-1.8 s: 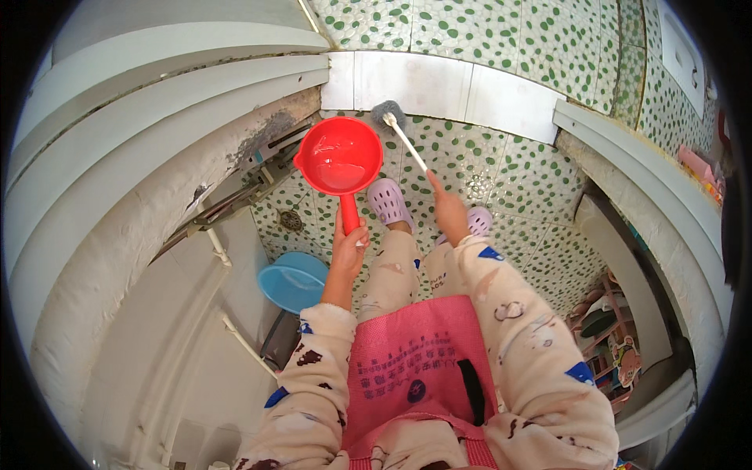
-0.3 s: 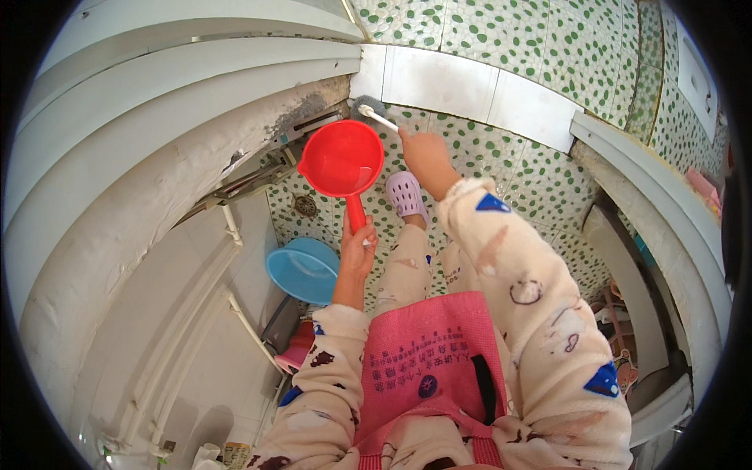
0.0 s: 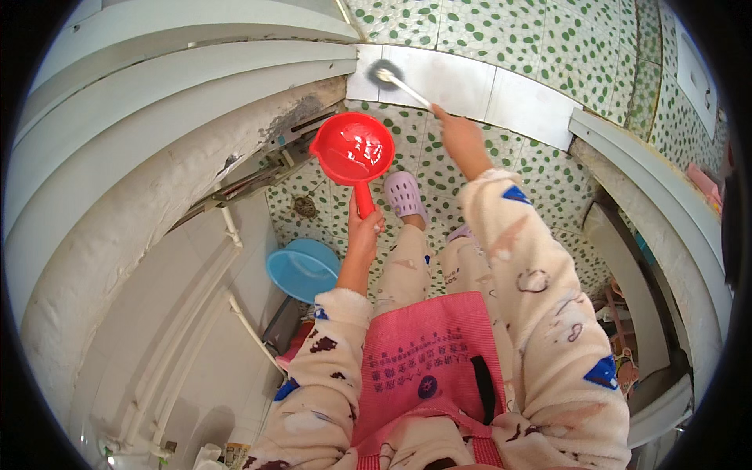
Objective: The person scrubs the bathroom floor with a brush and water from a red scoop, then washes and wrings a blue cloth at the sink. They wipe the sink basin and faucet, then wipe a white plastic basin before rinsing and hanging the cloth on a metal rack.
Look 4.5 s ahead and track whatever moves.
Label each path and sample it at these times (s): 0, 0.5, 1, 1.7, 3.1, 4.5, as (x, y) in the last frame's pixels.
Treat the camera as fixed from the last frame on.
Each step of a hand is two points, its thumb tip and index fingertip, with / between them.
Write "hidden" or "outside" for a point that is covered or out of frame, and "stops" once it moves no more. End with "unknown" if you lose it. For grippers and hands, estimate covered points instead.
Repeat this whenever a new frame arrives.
red plastic water scoop: (355, 154) (404, 101) (433, 85) (429, 58) (450, 3) outside
white-handled scrub brush: (399, 85) (452, 88) (470, 120) (497, 129) outside outside
left hand: (381, 213)/(359, 187) (418, 167)/(396, 134) (441, 156)/(421, 117) (462, 121)/(431, 90) (485, 76)/(455, 46) (449, 33)/(401, 18)
right hand: (449, 128)/(439, 108) (481, 155)/(481, 133) (468, 183)/(478, 162) (499, 195)/(507, 174) (560, 51)/(558, 33) (472, 5)/outside

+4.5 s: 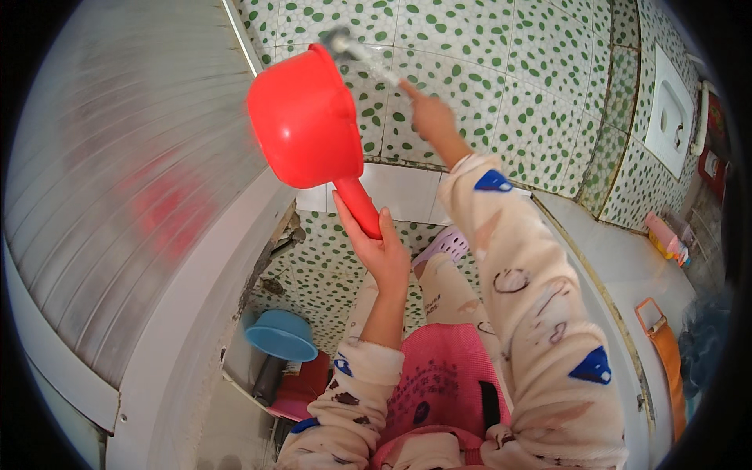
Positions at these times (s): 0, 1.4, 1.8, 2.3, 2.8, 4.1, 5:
red plastic water scoop: (309, 125) (129, 120) outside hidden hidden hidden hidden
white-handled scrub brush: (362, 56) (708, 166) (713, 142) hidden hidden hidden hidden
right hand: (422, 105)/(411, 79) (678, 259)/(676, 248) (712, 215)/(705, 190) unknown

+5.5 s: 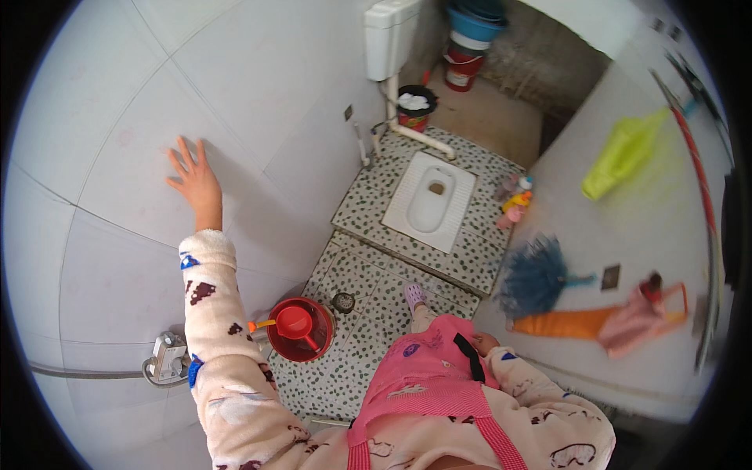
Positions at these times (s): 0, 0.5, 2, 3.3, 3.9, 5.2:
left hand: (211, 180)/(203, 145) (412, 342)/(409, 340) (597, 400)/(596, 398) (679, 313)/(676, 307) (683, 335)/(685, 329) (614, 306)/(617, 298)
right hand: (471, 341)/(472, 337) (564, 394)/(580, 386) (601, 381)/(608, 367) (634, 263)/(631, 259) (635, 231)/(632, 230) (618, 301)/(616, 307)

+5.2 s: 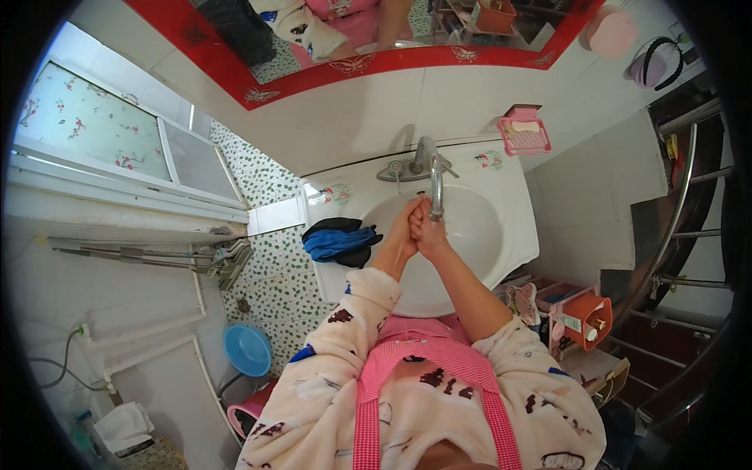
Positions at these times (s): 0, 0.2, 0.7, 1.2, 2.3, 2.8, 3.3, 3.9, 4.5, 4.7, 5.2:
blue and black cloth: (341, 242) (341, 242) (330, 234) (339, 186) (441, 271) (440, 206) (432, 209) (432, 223) (408, 229) (397, 235) (354, 240)
left hand: (412, 200)/(427, 205) (417, 206)/(432, 204) (340, 241)/(332, 222) (313, 251)/(307, 234) (372, 232)/(380, 223) (437, 175)/(439, 182) (435, 181)/(439, 174) (417, 191)/(443, 206) (391, 209)/(412, 210) (385, 217)/(404, 222) (342, 230)/(357, 228)
right hand: (421, 201)/(414, 208) (415, 208)/(420, 203) (347, 253)/(338, 236) (345, 194)/(337, 179) (449, 268)/(457, 260) (426, 208)/(459, 187) (438, 191)/(440, 184) (404, 234)/(420, 227) (393, 233)/(402, 213) (403, 224)/(414, 204) (411, 256)/(419, 237)

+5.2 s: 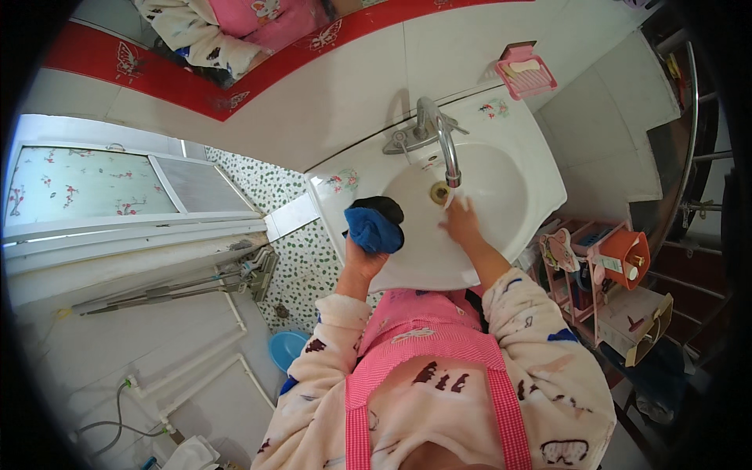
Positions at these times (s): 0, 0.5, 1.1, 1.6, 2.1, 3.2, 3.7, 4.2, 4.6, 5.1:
blue and black cloth: (375, 224) (429, 208) (402, 205) (449, 219) (466, 173) (477, 153) (473, 148) (514, 163) (468, 226) (486, 215)
left hand: (360, 217)/(375, 210) (419, 208)/(411, 182) (402, 242)/(399, 232) (410, 248)/(412, 236) (402, 247)/(407, 232) (415, 243)/(421, 228) (411, 240)/(417, 223) (416, 252)/(422, 237) (408, 250)/(417, 234) (340, 238)/(344, 219)
right hand: (437, 226)/(440, 205) (443, 203)/(432, 207) (421, 210)/(417, 208) (464, 242)/(456, 229) (478, 181)/(468, 175) (462, 127)/(462, 120) (479, 148)/(467, 132) (531, 169)/(528, 151) (465, 259)/(461, 239) (497, 255)/(489, 240)

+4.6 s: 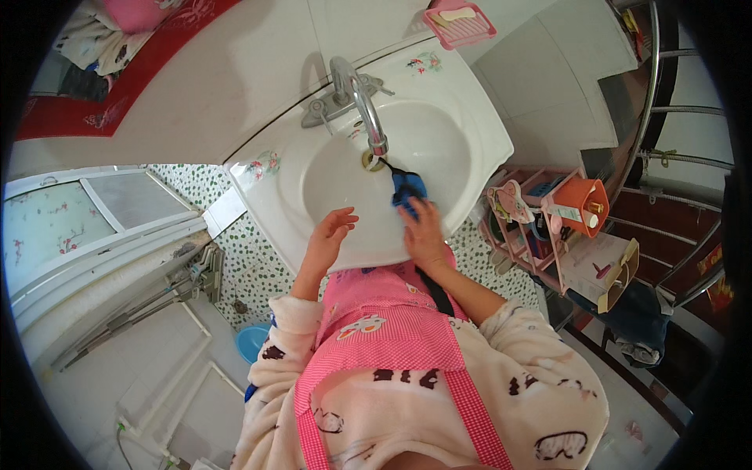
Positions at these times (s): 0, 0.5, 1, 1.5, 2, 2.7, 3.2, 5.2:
blue and black cloth: (408, 192) (426, 178) (327, 218) (332, 176) (301, 155) (292, 163) (283, 165) (383, 147)
left hand: (345, 229)/(351, 210) (269, 229)/(271, 207) (248, 245)/(247, 227) (257, 252)/(256, 233) (265, 244)/(265, 224) (277, 257)/(276, 237) (268, 275)/(264, 256) (299, 255)/(299, 234)
right hand: (409, 227)/(401, 207) (444, 219)/(432, 204) (291, 258)/(281, 256) (319, 150)/(312, 137) (294, 143)/(291, 120) (245, 193)/(239, 190) (240, 186)/(235, 183) (403, 128)/(407, 112)

